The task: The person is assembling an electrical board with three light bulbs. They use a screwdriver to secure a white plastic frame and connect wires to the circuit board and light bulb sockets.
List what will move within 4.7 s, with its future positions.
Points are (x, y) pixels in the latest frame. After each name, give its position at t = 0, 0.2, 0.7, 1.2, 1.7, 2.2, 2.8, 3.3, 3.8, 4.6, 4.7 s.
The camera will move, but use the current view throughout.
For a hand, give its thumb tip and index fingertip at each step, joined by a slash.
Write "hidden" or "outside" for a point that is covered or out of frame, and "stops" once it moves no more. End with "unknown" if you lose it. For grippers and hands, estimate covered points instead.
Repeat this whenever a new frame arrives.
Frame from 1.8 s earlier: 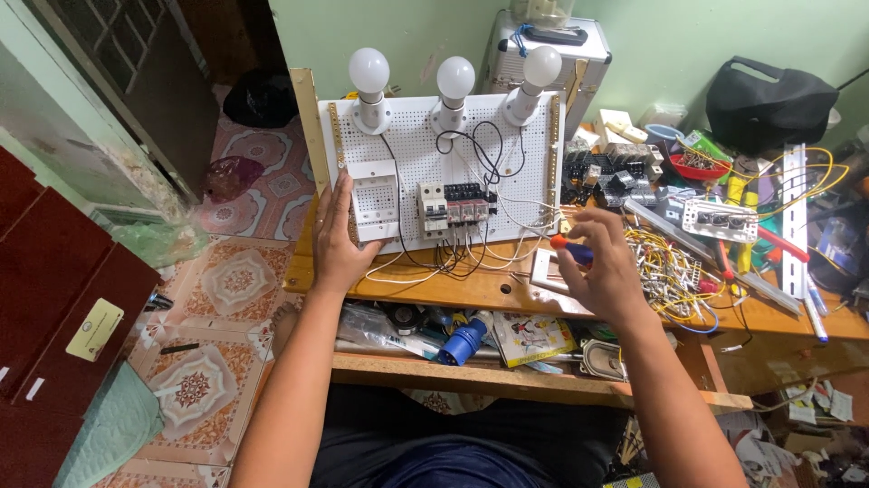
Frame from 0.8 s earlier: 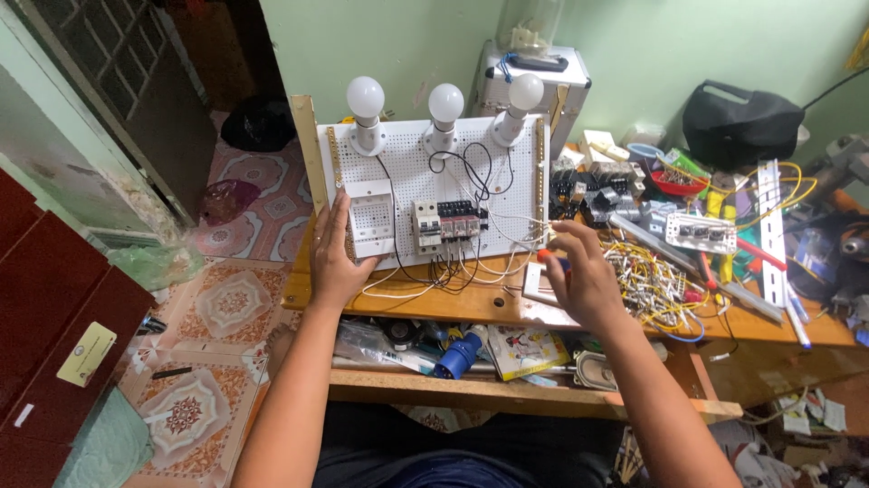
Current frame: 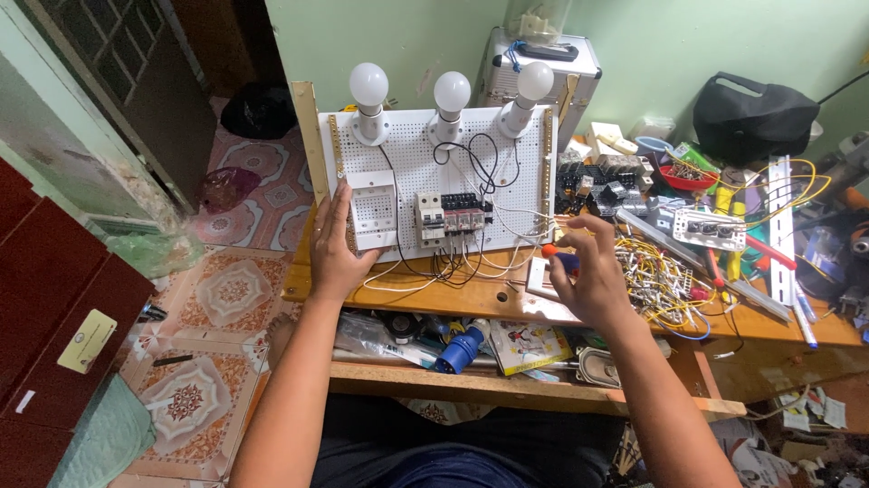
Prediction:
white plastic switch mounting box: (372, 211) (373, 211) (372, 211) (373, 210) (371, 210) (371, 210) (372, 210) (369, 208) (347, 247) (360, 272) (355, 271)
left hand: (383, 247)/(348, 186) (383, 246)/(348, 187) (384, 245)/(349, 186) (386, 245)/(351, 185) (385, 244)/(350, 185) (386, 246)/(350, 186) (387, 245)/(350, 185) (372, 247)/(382, 171) (386, 271)/(330, 209) (343, 264)/(342, 237) (334, 267)/(335, 247)

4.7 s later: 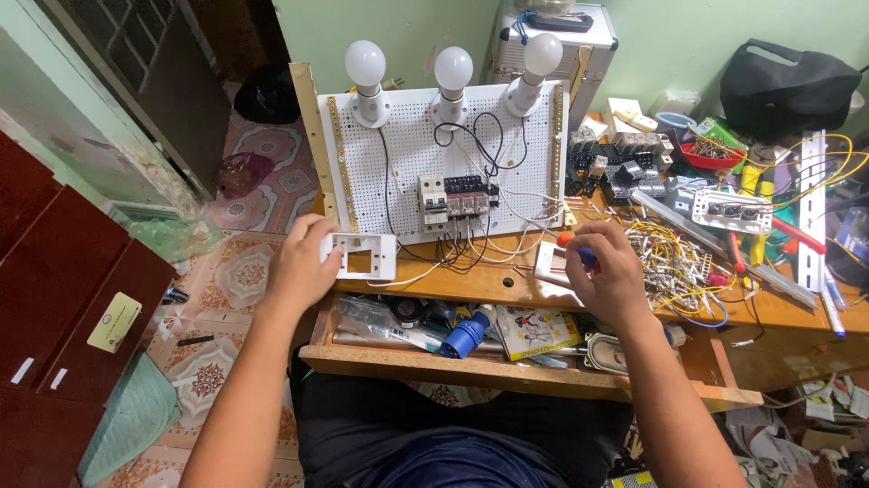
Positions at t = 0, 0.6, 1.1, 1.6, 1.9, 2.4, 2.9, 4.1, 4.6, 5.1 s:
white plastic switch mounting box: (360, 256) (346, 205) (352, 179) (363, 187) (369, 185) (373, 186) (370, 188) (374, 201) stops
left hand: (339, 252)/(340, 232) (343, 221)/(313, 192) (353, 195)/(335, 187) (367, 207)/(324, 179) (366, 200)/(340, 182) (381, 199)/(348, 171) (389, 231)/(362, 167) (380, 236)/(374, 189) (374, 242)/(354, 194) (542, 242)/(541, 232)
right hand: (570, 248)/(570, 247) (572, 249)/(573, 249) (570, 250)/(571, 248) (571, 249)/(571, 248) (570, 247)/(569, 247) (571, 245)/(573, 243) (565, 239)/(566, 228) (566, 238)/(570, 227) (572, 244)/(577, 233) (576, 247)/(583, 235)

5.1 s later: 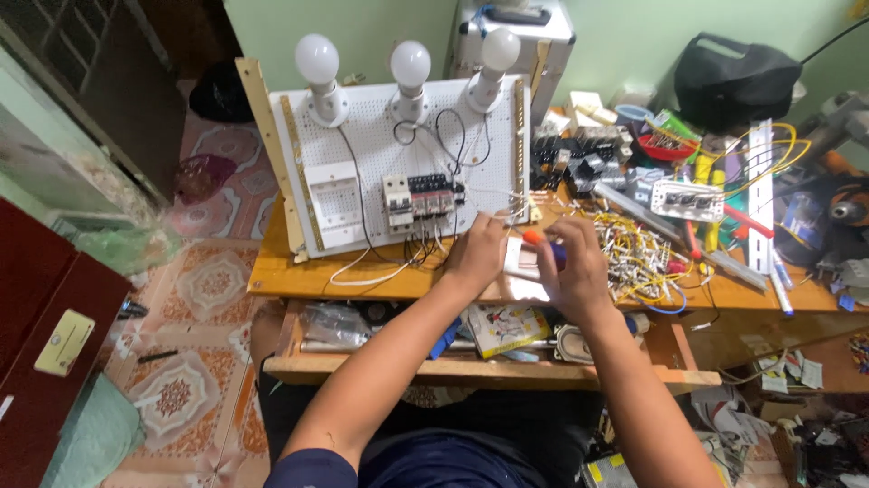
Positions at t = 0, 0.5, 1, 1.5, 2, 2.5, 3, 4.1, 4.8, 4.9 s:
white plastic switch mounting box: (335, 206) (335, 206) (335, 206) (335, 206) (335, 206) (335, 206) (335, 206) (287, 158) (295, 193) (300, 196)
orange and blue screwdriver: (536, 239) (533, 236) (525, 235) (524, 233) (533, 238) (536, 247) (532, 277) (513, 302) (506, 312) (507, 313)
small metal screw: hidden hidden hidden hidden hidden hidden (460, 244) (446, 272) (433, 284) (434, 287)
left hand: (508, 239)/(506, 228) (498, 234)/(502, 221) (492, 227)/(499, 217) (494, 227)/(497, 224) (496, 224)/(498, 221) (497, 228)/(499, 222) (464, 264)/(457, 233) (314, 211)/(239, 123) (325, 234)/(279, 159) (325, 238)/(291, 165)
right hand: (539, 243)/(545, 231) (530, 243)/(537, 241) (523, 243)/(527, 232) (525, 245)/(522, 236) (531, 236)/(535, 225) (538, 248)/(544, 239) (566, 276)/(568, 275) (543, 300)/(547, 301) (534, 307)/(535, 311) (534, 309)/(537, 312)

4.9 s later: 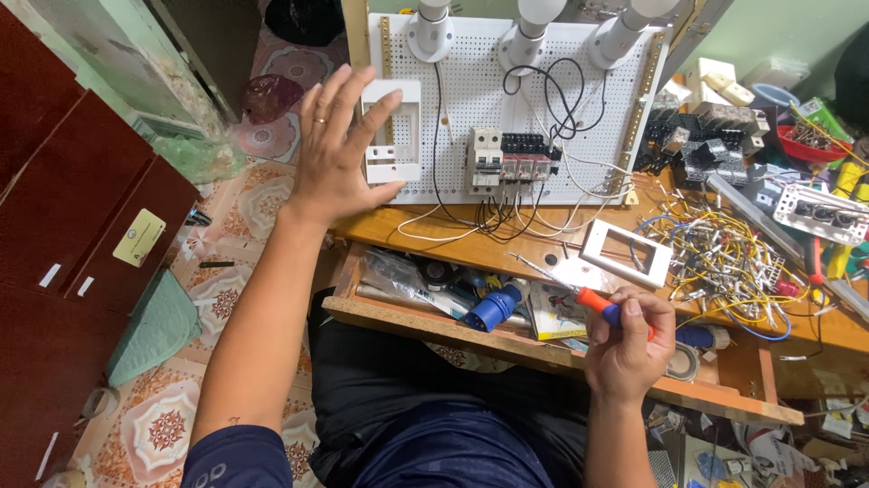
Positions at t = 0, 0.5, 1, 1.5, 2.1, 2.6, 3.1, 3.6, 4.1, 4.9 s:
white plastic switch mounting box: (391, 131) (423, 149) (421, 145) (423, 143) stops
orange and blue screwdriver: (595, 301) (603, 303) (599, 303) (537, 228) (449, 177) hidden hidden hidden hidden hidden
small metal screw: (516, 256) (523, 257) (520, 260) (451, 193) hidden hidden hidden hidden hidden hidden
left hand: (409, 182)/(395, 94) (434, 192)/(428, 115) (433, 191)/(411, 103) (439, 188)/(410, 103) (435, 190)/(401, 100) (434, 192)/(404, 99) (410, 167)/(405, 100) (408, 171)/(406, 97) (413, 167)/(402, 101) (416, 169)/(401, 100)
right hand: (629, 303)/(631, 307) (642, 307)/(644, 308) (637, 307)/(640, 308) (554, 230)/(560, 226) (452, 183)/(457, 175) (437, 194)/(439, 191) (398, 203)/(397, 189) (399, 209)/(391, 198) (386, 220)/(392, 197) (405, 210)/(413, 193)

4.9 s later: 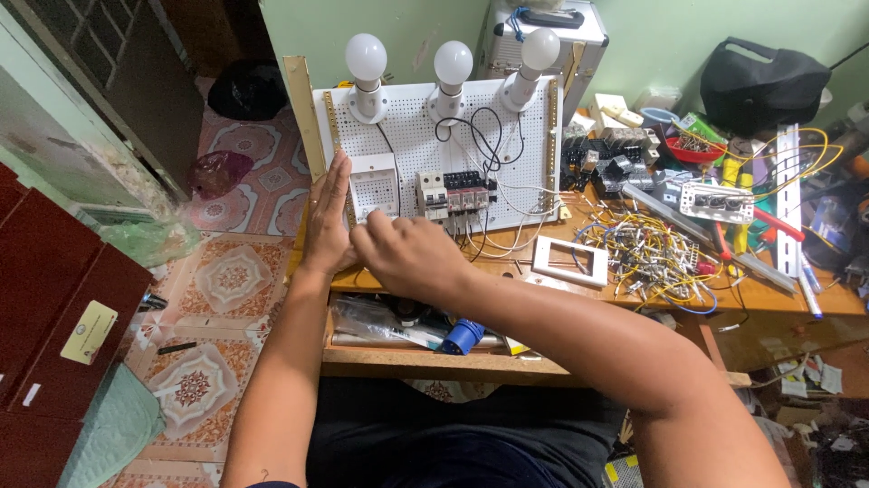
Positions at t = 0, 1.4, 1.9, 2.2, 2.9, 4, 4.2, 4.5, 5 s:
left hand: (370, 218)/(347, 160) (384, 234)/(347, 160) (376, 230)/(347, 163) (378, 225)/(348, 161) (392, 239)/(346, 162) (379, 232)/(346, 162) (388, 237)/(350, 161) stops
right hand: (363, 252)/(369, 237) (362, 246)/(372, 232) (368, 253)/(366, 236) (361, 251)/(377, 236) (367, 249)/(388, 235) (370, 241)/(372, 221) (364, 241)/(392, 226) (368, 242)/(391, 230) (360, 231)/(384, 214)

